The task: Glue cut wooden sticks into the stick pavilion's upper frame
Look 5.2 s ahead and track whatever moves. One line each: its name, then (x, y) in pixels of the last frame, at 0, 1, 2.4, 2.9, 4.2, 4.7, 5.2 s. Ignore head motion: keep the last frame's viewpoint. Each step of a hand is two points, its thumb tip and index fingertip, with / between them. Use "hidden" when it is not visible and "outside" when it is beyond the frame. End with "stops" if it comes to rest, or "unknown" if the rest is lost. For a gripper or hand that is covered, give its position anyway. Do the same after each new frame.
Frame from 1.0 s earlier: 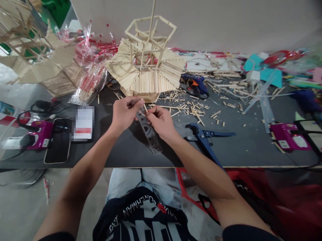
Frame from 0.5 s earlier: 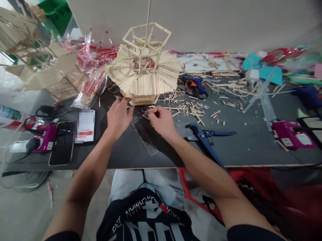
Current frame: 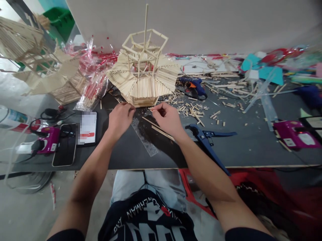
clear plastic stencil ruler: (144, 137) (144, 137) (152, 134) (157, 131) stops
short cut wooden stick: (151, 109) hidden hidden (147, 105) (144, 108) stops
left hand: (132, 110)/(134, 111) (132, 114)/(132, 113) (142, 114)/(139, 110) (145, 111)/(143, 108) (145, 109)/(144, 108) (145, 109)/(144, 108) (143, 106)/(142, 108)

